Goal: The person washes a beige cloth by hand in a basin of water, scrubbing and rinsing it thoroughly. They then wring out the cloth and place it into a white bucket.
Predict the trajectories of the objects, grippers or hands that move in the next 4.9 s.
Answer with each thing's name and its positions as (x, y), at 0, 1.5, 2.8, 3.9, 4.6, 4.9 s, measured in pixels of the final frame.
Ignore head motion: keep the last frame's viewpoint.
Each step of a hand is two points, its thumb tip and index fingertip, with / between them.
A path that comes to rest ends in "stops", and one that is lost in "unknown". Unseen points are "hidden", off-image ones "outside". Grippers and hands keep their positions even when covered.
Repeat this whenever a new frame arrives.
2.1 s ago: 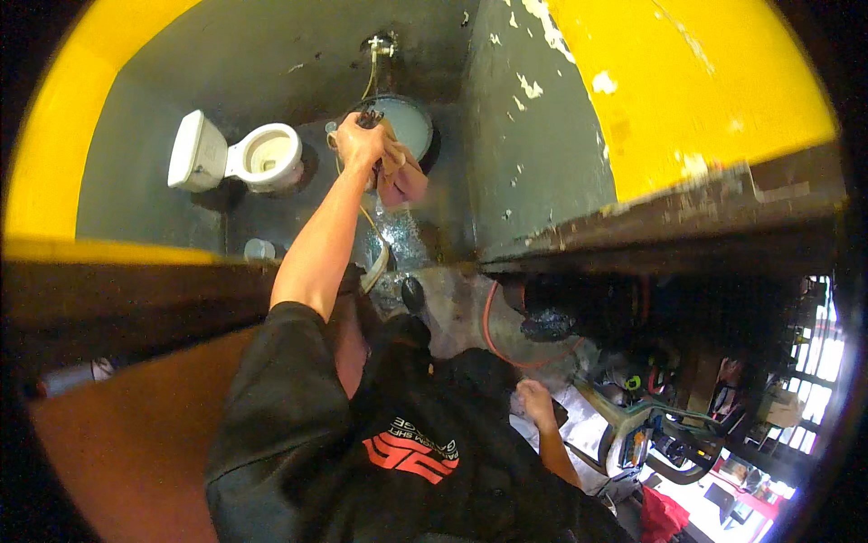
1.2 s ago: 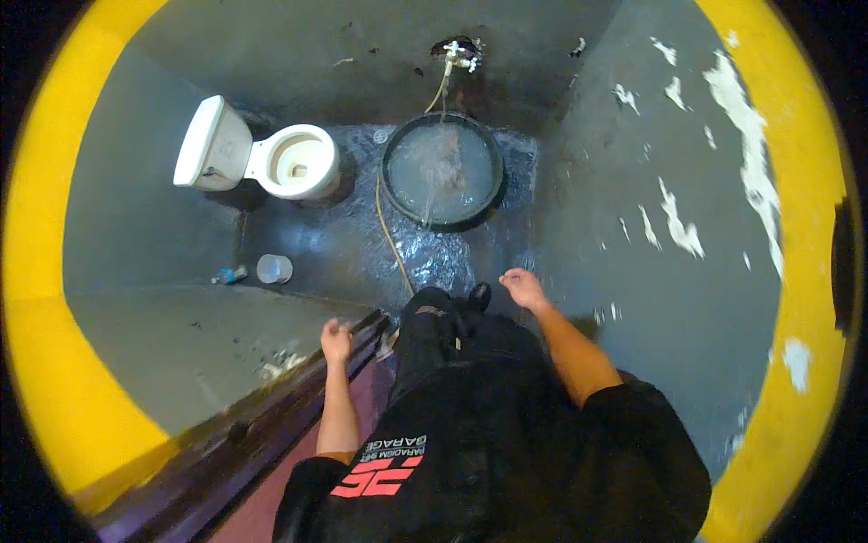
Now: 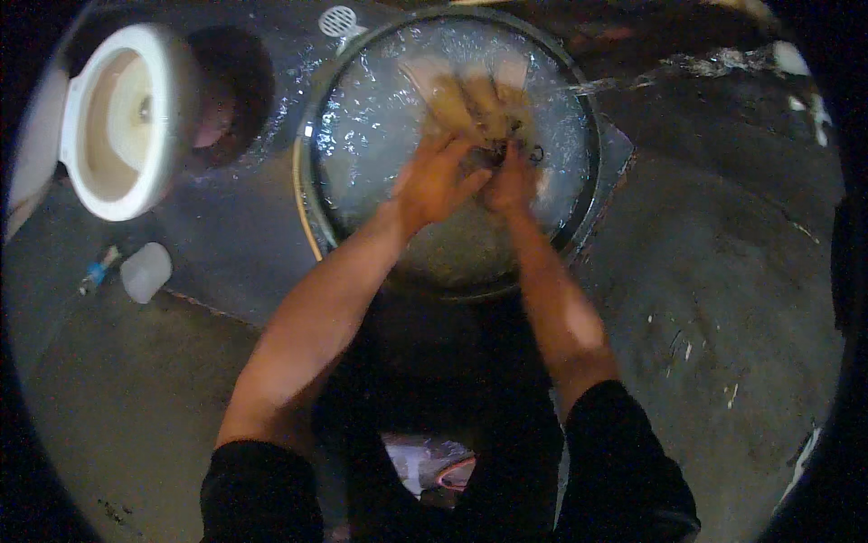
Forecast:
beige cloth with black strings: (475, 109) (493, 171) (507, 187) (502, 197) (500, 192) (484, 165)
left hand: (477, 170)/(469, 139) (469, 211)/(465, 186) (437, 170)/(422, 154) (460, 180)/(466, 188) (474, 157)/(468, 146) (443, 132)/(447, 136)
right hand: (476, 164)/(513, 146) (510, 198)/(508, 186) (494, 162)/(495, 171) (506, 143)/(520, 125) (447, 113)/(450, 109) (473, 169)/(482, 128)

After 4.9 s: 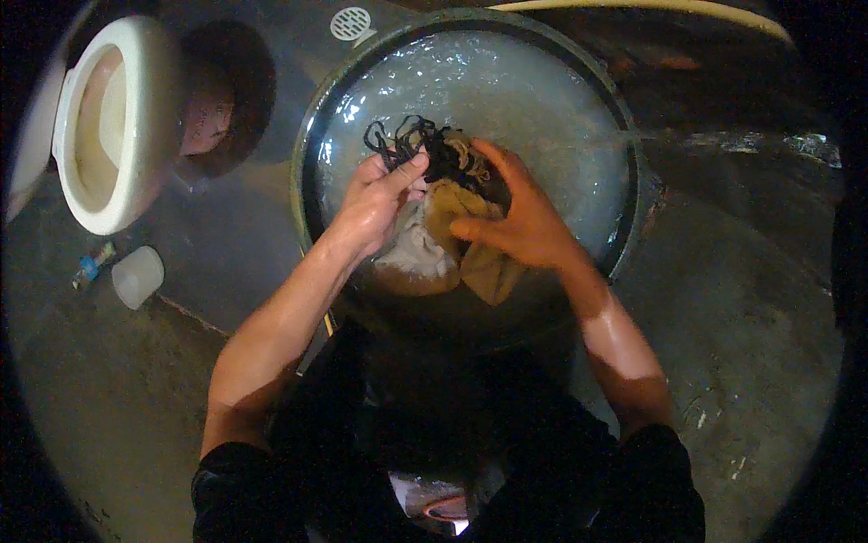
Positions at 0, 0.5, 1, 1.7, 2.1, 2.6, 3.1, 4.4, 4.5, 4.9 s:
beige cloth with black strings: (445, 231) (448, 233) (449, 231) (443, 240) (436, 243) (427, 249) (436, 232) (439, 223) stops
left hand: (423, 156)/(429, 160) (350, 103)/(339, 88) (426, 180)/(437, 133) (432, 141)/(416, 164) (363, 76)/(360, 75) (493, 153)/(512, 105) (430, 184)/(420, 147) (430, 169)/(433, 122) (425, 169)/(427, 121) (392, 123)/(392, 97)
right hand: (459, 207)/(476, 151) (461, 216)/(459, 175) (472, 192)/(464, 154) (460, 199)/(452, 155) (466, 183)/(441, 168) (435, 172)/(438, 163) (490, 130)/(451, 128) (454, 150)/(456, 131) (454, 151)/(457, 127) (470, 161)/(455, 109)

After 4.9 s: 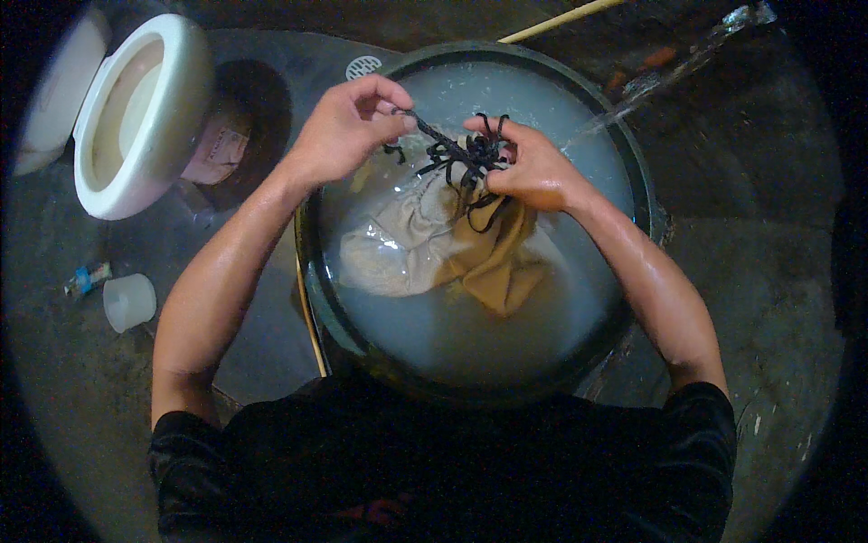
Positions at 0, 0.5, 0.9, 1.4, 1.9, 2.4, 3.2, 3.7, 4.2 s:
beige cloth with black strings: (458, 242) (453, 240) (455, 245) (451, 248) (457, 243) (457, 235) (450, 247) (439, 242) (435, 237)
left hand: (407, 128)/(407, 104) (399, 144)/(405, 119) (446, 187)/(447, 187) (457, 169)/(444, 171) (460, 167)/(450, 172) (369, 138)/(380, 123) (433, 160)/(430, 145) (264, 150)/(271, 156) (115, 158)/(123, 173)
right hand: (486, 177)/(468, 126) (480, 168)/(471, 121) (477, 159)/(478, 127) (465, 196)/(485, 104) (477, 184)/(480, 121) (488, 164)/(478, 138) (468, 171)/(457, 161) (490, 153)/(473, 140) (483, 148)/(471, 131)

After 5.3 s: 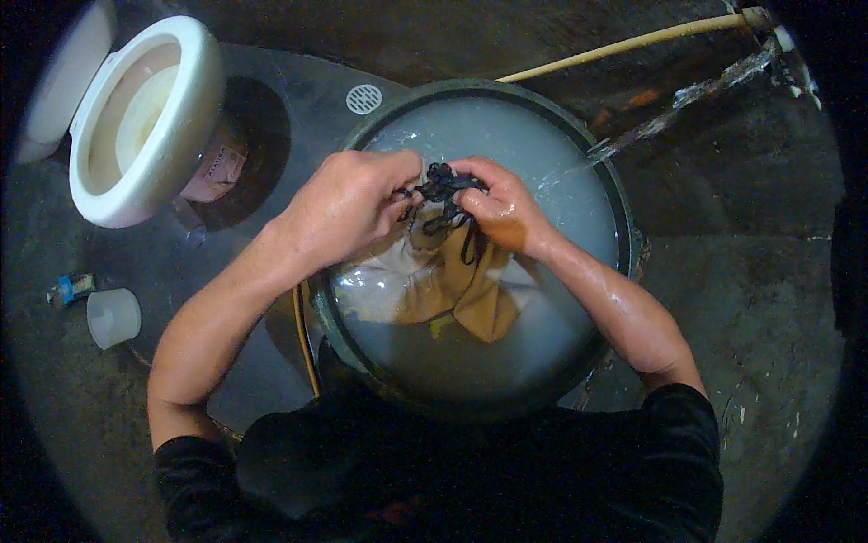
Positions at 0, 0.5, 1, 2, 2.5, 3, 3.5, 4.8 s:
beige cloth with black strings: (445, 274) (447, 274) (463, 262) (462, 250) (469, 261) (455, 260) (447, 257) (471, 266)
left hand: (412, 199)/(396, 187) (385, 216)/(391, 200) (243, 277)/(170, 263) (420, 250)/(408, 239) (495, 190)/(501, 173) (440, 143)/(445, 158) (404, 110)/(412, 138) (463, 271)/(451, 256)
right hand: (464, 195)/(448, 174) (459, 201)/(442, 177) (476, 187)/(461, 167) (519, 165)/(522, 168) (539, 58)/(534, 58) (479, 180)/(477, 160) (487, 148)/(487, 148) (689, 287)/(702, 294)

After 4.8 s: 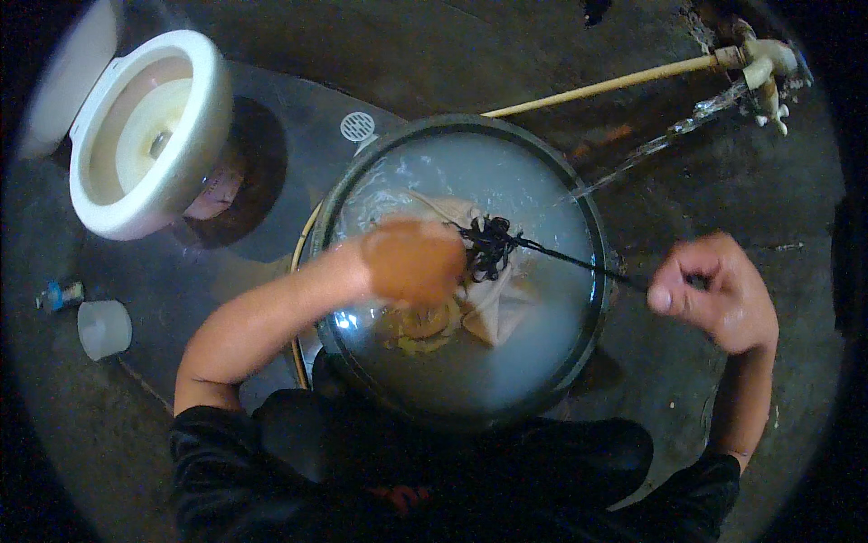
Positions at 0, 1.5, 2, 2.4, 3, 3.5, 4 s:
beige cloth with black strings: (458, 285) (429, 228) (437, 260) (437, 278) (537, 352) (496, 295) (451, 287)
left hand: (448, 290)/(436, 277) (435, 80)/(441, 90) (411, 314)/(417, 270) (416, 330)/(411, 312) (432, 368)/(401, 337) (465, 307)/(450, 302) (427, 321)/(437, 324)
right hand: (645, 296)/(659, 302) (453, 344)/(429, 316) (537, 387)/(517, 351) (490, 361)/(487, 322) (637, 530)/(640, 510) (535, 365)/(547, 310) (485, 359)/(486, 355)

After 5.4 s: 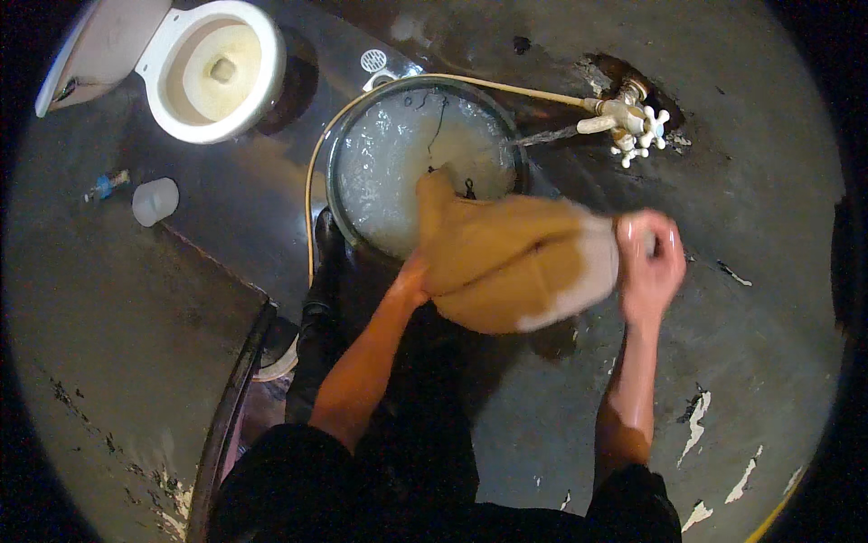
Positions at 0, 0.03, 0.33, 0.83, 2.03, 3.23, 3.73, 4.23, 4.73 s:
beige cloth with black strings: (502, 261) (503, 254) (437, 250) (472, 273) (491, 260) (486, 270) (476, 252) (429, 248) (471, 258)
left hand: (440, 243)/(456, 238) (443, 244)/(459, 237) (422, 260)/(437, 250) (452, 330)/(475, 288) (468, 244)/(487, 207) (514, 337)/(529, 295) (410, 221)/(441, 181) (383, 200)/(427, 205) (440, 242)/(456, 207)
right hand: (618, 233)/(624, 226) (627, 206)/(635, 201) (523, 202)/(542, 200) (491, 195)/(464, 204) (503, 267)/(486, 252) (449, 249)/(423, 239) (520, 232)/(498, 217) (432, 290)/(436, 269) (563, 243)/(520, 213)

